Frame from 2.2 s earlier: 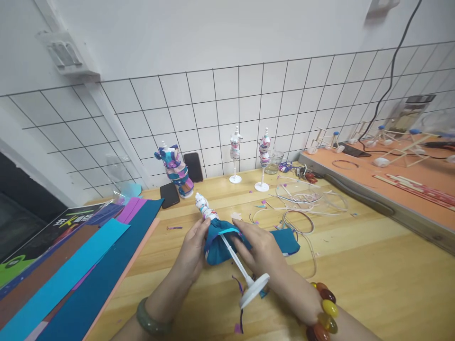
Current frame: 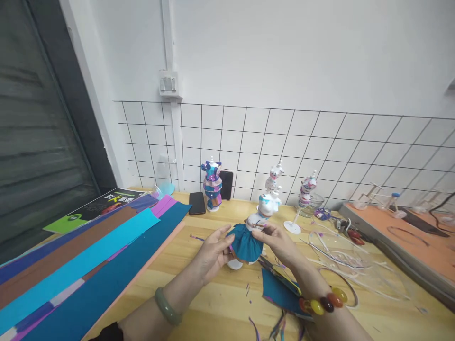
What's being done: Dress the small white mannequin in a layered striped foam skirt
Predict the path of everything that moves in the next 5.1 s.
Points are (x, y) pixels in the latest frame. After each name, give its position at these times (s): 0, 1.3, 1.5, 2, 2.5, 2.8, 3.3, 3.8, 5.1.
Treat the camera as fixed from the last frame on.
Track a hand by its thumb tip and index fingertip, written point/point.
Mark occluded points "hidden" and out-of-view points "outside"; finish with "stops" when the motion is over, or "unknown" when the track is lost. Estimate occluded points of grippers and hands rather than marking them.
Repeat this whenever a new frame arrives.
small white mannequin with teal skirt: (253, 228) (250, 224) (250, 222) (250, 223) (250, 221) (249, 219) (243, 226) (239, 232) (220, 218)
left hand: (235, 236)/(234, 226) (244, 250)/(238, 230) (244, 250)/(237, 232) (239, 246)/(229, 227) (228, 247)/(222, 226) (226, 245)/(222, 229) (215, 230)/(219, 223) (234, 235)/(229, 220) (218, 220)/(212, 211)
right hand: (254, 233)/(246, 225) (247, 225)/(243, 220) (248, 224)/(244, 219) (250, 223)/(245, 219) (249, 226)/(244, 219) (250, 225)/(244, 216) (244, 232)/(237, 220) (240, 239)/(231, 227) (237, 237)/(232, 233)

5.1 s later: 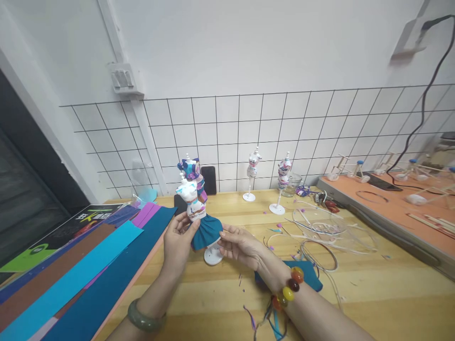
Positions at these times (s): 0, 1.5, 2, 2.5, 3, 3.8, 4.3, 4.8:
teal foam rectangle: (288, 276) (288, 270) (276, 268) (246, 250) (243, 270) (250, 279) (254, 260) (245, 258)
left hand: (199, 219)/(192, 212) (192, 224)/(170, 205) (205, 243)/(197, 222) (234, 257)/(233, 235) (240, 251)/(238, 235) (245, 256)/(243, 268) (237, 246)/(233, 261) (230, 241)/(225, 257)
right hand: (220, 233)/(216, 230) (264, 295)/(249, 276) (260, 275)/(252, 267) (244, 229)/(247, 230) (247, 240)/(233, 225) (253, 235)/(256, 240) (259, 220)/(257, 216) (259, 218)/(253, 213)

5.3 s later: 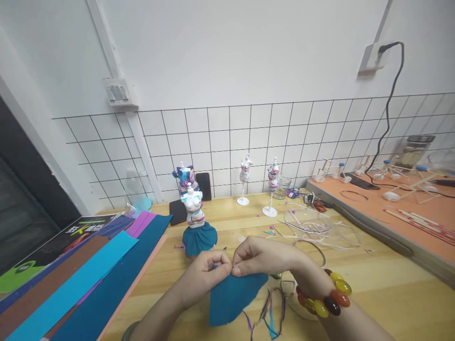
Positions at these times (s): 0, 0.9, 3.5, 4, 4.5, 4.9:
teal foam rectangle: (235, 294) (257, 276) (237, 300) stops
multicolored striped foam strip: hidden hidden (73, 298) (53, 320) outside outside
left hand: (233, 265)/(227, 277) (242, 264)/(231, 279) (57, 319)/(47, 306) (66, 310)/(51, 326) outside/(169, 333) outside
right hand: (234, 276)/(238, 279) (255, 253)/(267, 259) unknown

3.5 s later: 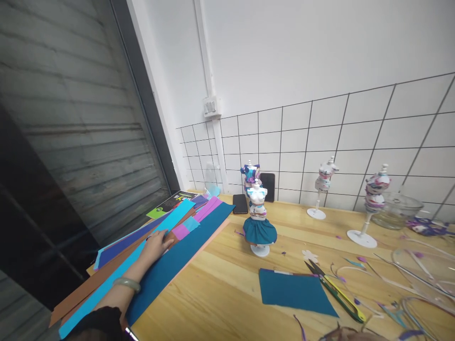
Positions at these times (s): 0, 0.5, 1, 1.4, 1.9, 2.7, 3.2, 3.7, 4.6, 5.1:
multicolored striped foam strip: (178, 233) (172, 238) (214, 280) outside (274, 312) (290, 278) (290, 274) (286, 271) (285, 268) (271, 315)
left hand: (172, 239)/(168, 231) (177, 237)/(171, 241) (217, 280)/(232, 276) outside (266, 317)/(271, 301) (260, 262)/(255, 259) (260, 260)/(258, 257) (255, 253)/(253, 255) (252, 251)/(255, 246) (248, 267)/(253, 254)

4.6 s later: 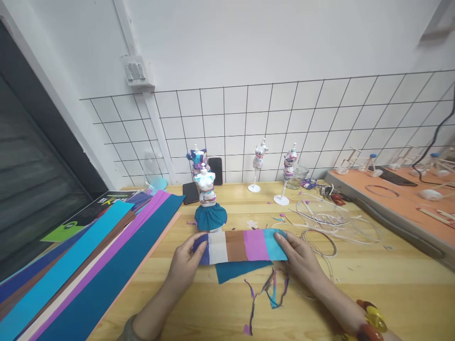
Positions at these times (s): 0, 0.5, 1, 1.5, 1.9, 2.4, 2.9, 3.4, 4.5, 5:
teal foam rectangle: (240, 268) (240, 268) (240, 268) (236, 261) (237, 252) (253, 255) (248, 266) (251, 269) (254, 268) (255, 259)
multicolored striped foam strip: (237, 246) (228, 300) (214, 288) (168, 285) (177, 299) (190, 318) (190, 319) (191, 317) (195, 315) (199, 312)
left hand: (206, 242)/(208, 235) (202, 261)/(207, 245) (221, 258)/(224, 262) (182, 242)/(189, 242) (204, 267)/(210, 274) (224, 282)/(215, 292) (223, 288)/(222, 284) (223, 287)/(221, 284) (233, 268)/(223, 275) (233, 270)/(227, 271)
right hand: (277, 237)/(273, 246) (252, 270)/(249, 282) (259, 248)/(251, 242) (259, 249)/(249, 243) (264, 247)/(258, 247) (272, 244)/(269, 249) (265, 250)/(264, 255) (267, 253)/(265, 258) (266, 252)/(262, 257) (268, 241)/(266, 250)

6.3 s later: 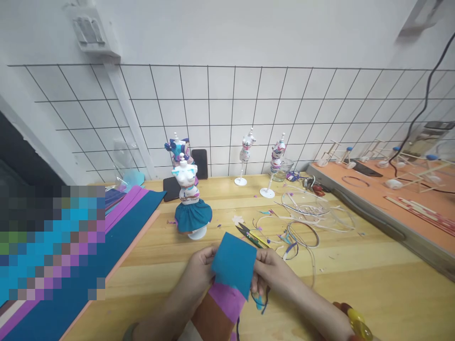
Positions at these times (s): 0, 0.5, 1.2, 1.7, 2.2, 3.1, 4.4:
teal foam rectangle: (235, 260) (254, 276) (255, 259) (239, 233) (233, 235) (209, 237) hidden
thin multicolored foam scraps: (259, 301) (259, 301) (259, 301) (259, 301) (259, 301) (252, 281) (266, 242)
left hand: (232, 257)/(228, 260) (233, 259)/(231, 263) (244, 281)/(233, 286) (231, 256)/(227, 260) (229, 252)/(226, 256) (205, 243)/(208, 235) unknown
right hand: (238, 258)/(249, 278) (240, 270)/(244, 275) (249, 239)/(248, 249) (247, 244)/(242, 273) (240, 259)/(246, 273) outside/(224, 312) (244, 284)/(231, 248)

